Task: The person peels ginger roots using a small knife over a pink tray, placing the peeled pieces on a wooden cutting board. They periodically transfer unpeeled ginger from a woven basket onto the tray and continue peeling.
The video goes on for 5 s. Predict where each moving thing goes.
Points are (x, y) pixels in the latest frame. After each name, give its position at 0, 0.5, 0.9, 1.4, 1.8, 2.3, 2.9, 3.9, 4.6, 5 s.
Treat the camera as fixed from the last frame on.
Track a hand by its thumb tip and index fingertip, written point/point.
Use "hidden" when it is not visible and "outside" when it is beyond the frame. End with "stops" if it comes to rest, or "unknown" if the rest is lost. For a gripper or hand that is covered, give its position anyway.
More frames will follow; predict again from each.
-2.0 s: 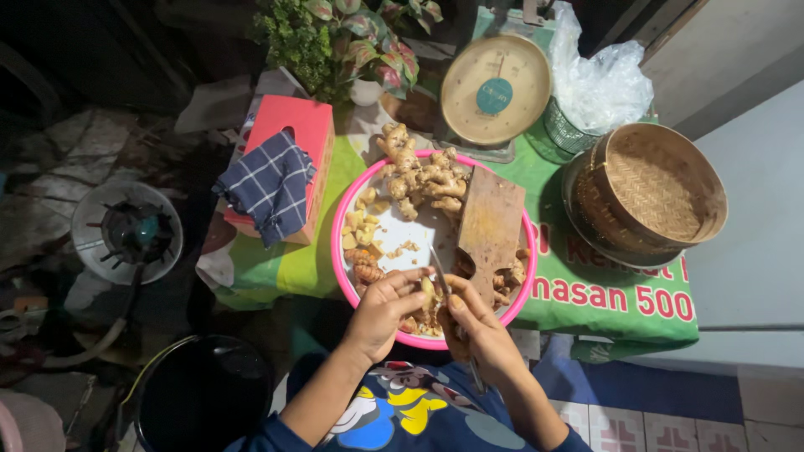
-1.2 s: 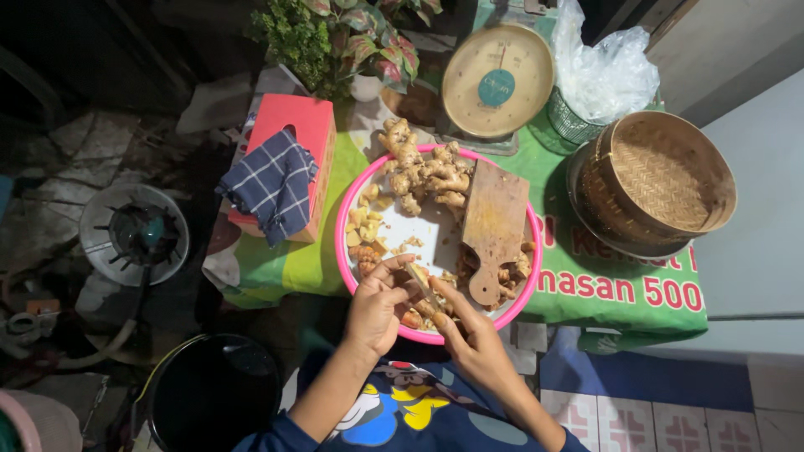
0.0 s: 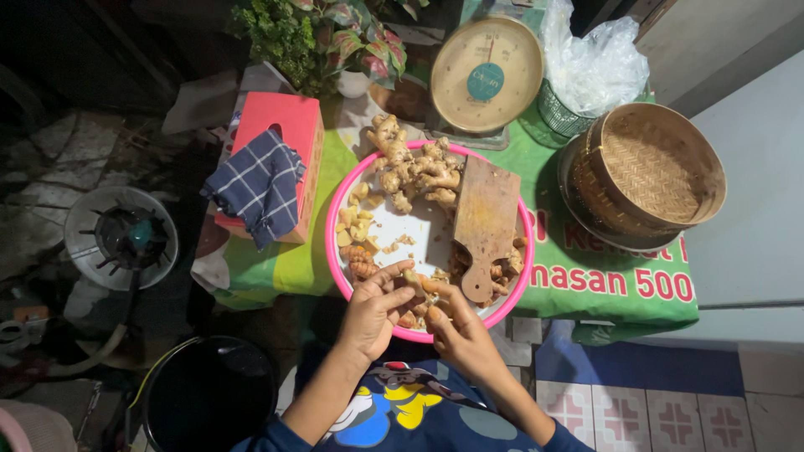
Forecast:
small knife: (430, 298) (420, 295) (416, 290) (415, 291) (415, 292) (424, 291) (414, 296) (414, 295) (425, 283) hidden
left hand: (407, 291)/(410, 263) (403, 296)/(408, 266) (403, 293)/(409, 267) (404, 296)/(408, 268) (408, 300)/(413, 278) (414, 298)/(421, 276) (391, 289)/(392, 263) (399, 295)/(402, 275) (410, 288)/(414, 267) (411, 289)/(411, 277)
right hand: (432, 308)/(424, 285) (426, 316)/(422, 285) (424, 312)/(422, 281) (430, 313)/(420, 283) (421, 311)/(416, 287) (427, 295)/(421, 281) (425, 317)/(419, 284) (421, 312)/(417, 283) (434, 293)/(423, 278) (422, 294)/(412, 279)

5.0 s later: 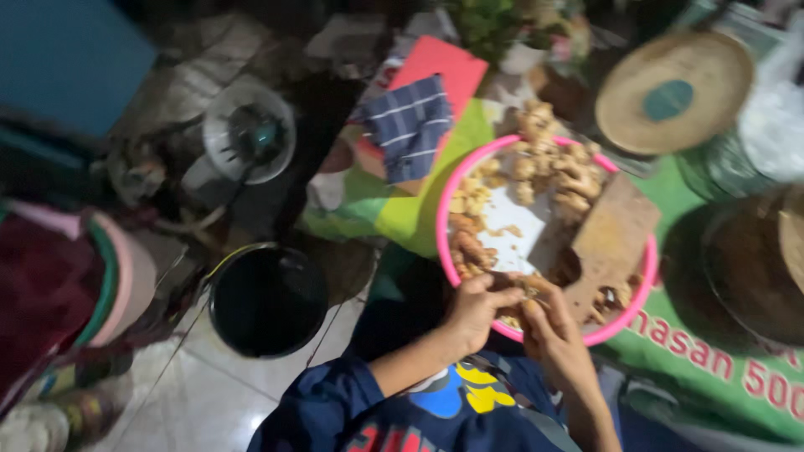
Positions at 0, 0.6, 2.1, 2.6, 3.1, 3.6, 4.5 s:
small knife: hidden hidden (545, 297) (542, 296) (539, 298) (552, 296) (604, 303)
small peeled ginger piece: (525, 291) (538, 293) (521, 306) (520, 302) (522, 307) (521, 294) (492, 264)
left hand: (516, 293)/(520, 282) (527, 300)/(535, 289) (524, 310)/(529, 297) (525, 310)/(529, 295) (520, 303)/(521, 292) (514, 284)/(526, 287) (487, 269)/(489, 260)
right hand: (532, 303)/(524, 284) (540, 301)/(536, 292) (542, 317)/(552, 294) (548, 312)/(540, 295) (542, 321)/(545, 294) (558, 310)/(545, 311) (609, 314)/(598, 298)

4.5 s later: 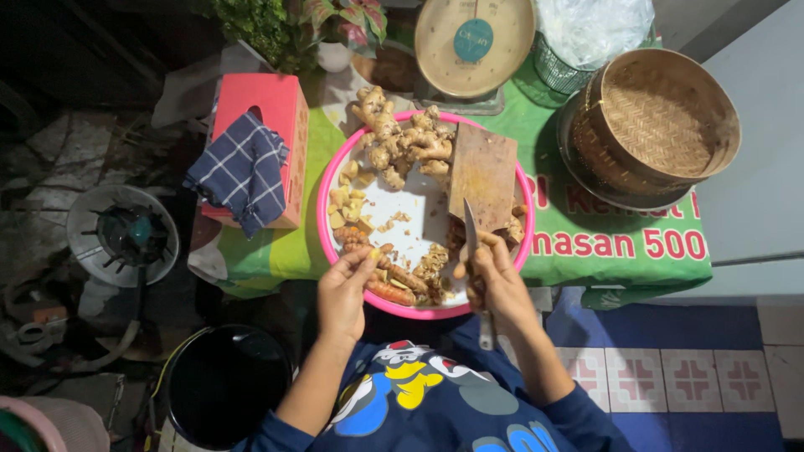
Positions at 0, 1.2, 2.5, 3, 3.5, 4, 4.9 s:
small knife: (474, 245) (438, 240) hidden (448, 229) (421, 234) (418, 252) (402, 272)
small peeled ginger piece: (374, 256) hidden (375, 194) stops
left hand: (370, 264)/(371, 254) (400, 300)/(406, 286) (371, 279)/(363, 259) (391, 266)/(384, 246) (390, 267)/(394, 252) (386, 264)/(389, 244) (386, 272)/(380, 251)
right hand: (480, 253)/(469, 242) (438, 267)/(438, 250) (379, 278)/(385, 241) (431, 257)/(429, 249) (435, 261)/(426, 239) (431, 275)/(418, 252) (411, 294)/(405, 266)

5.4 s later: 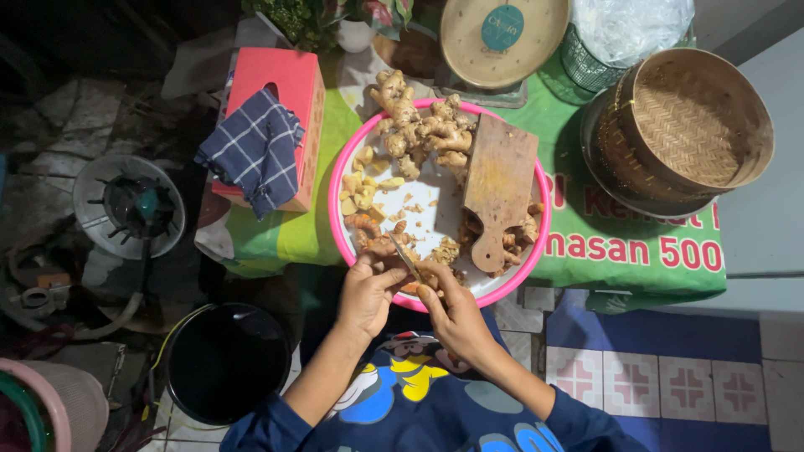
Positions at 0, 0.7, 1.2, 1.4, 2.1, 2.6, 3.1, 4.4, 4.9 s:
small knife: (413, 269) (422, 261) (425, 263) (422, 267) (426, 260) (430, 256) (416, 264) stops
small partly peeled ginger knob: (403, 261) (413, 265) (414, 259) (412, 253) (418, 274) (413, 255) (404, 245) (407, 262) (409, 259)
left hand: (400, 268)/(392, 249) (409, 265)/(410, 251) (407, 263)/(412, 252) (404, 262)/(413, 252) (411, 270)/(422, 267) (403, 261)/(409, 239) (398, 258)/(398, 235) (403, 264)/(401, 246) (403, 265)/(403, 245)
right hand: (420, 290)/(417, 266) (429, 285)/(424, 259) (431, 284)/(427, 256) (431, 289)/(427, 257) (434, 279)/(430, 259) (440, 270)/(431, 255) (425, 291)/(422, 252) (424, 280)/(414, 254) (428, 287)/(419, 260)

